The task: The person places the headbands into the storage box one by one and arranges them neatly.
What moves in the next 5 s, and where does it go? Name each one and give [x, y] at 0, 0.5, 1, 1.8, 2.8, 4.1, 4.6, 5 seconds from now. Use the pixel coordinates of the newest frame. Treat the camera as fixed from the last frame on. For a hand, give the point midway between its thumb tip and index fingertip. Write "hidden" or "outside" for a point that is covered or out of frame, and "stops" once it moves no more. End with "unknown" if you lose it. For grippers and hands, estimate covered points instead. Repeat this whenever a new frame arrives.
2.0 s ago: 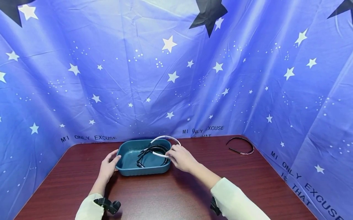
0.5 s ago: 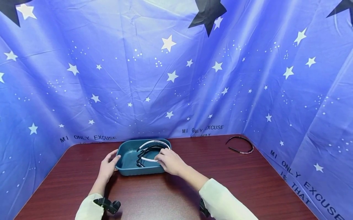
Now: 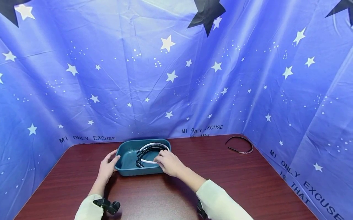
right hand: [157, 164] [157, 164] [157, 164] [157, 164] [162, 160] [202, 150] [225, 148] [239, 149]

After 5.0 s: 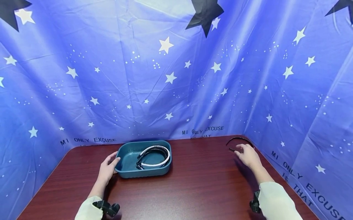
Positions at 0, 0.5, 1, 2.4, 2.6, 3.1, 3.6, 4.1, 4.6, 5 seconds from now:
thin black headband: [241, 145] [241, 145] [241, 146] [240, 148] [239, 150] [237, 151] [236, 151] [233, 148] [230, 147] [227, 147]
right hand: [239, 150] [245, 154] [244, 154] [246, 160] [245, 161] [242, 162] [240, 159] [237, 156] [234, 155] [232, 155]

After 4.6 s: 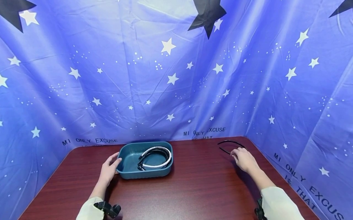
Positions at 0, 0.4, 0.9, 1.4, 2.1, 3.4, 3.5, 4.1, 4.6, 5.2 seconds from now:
thin black headband: [232, 149] [229, 148] [226, 148] [223, 147] [220, 147] [214, 147] [213, 147] [210, 146] [206, 145] [200, 145]
right hand: [236, 157] [234, 156] [230, 156] [227, 155] [223, 156] [218, 155] [217, 155] [214, 154] [210, 154] [204, 153]

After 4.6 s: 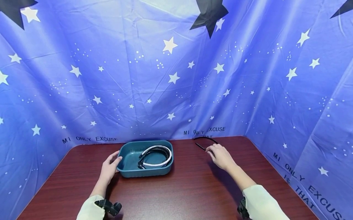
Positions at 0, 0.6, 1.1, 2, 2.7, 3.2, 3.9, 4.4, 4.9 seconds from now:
thin black headband: [206, 144] [201, 144] [196, 143] [188, 144] [184, 143] [181, 144] [177, 144] [171, 145] [167, 147]
right hand: [210, 153] [204, 152] [200, 151] [192, 153] [188, 153] [186, 153] [181, 154] [176, 155] [170, 156]

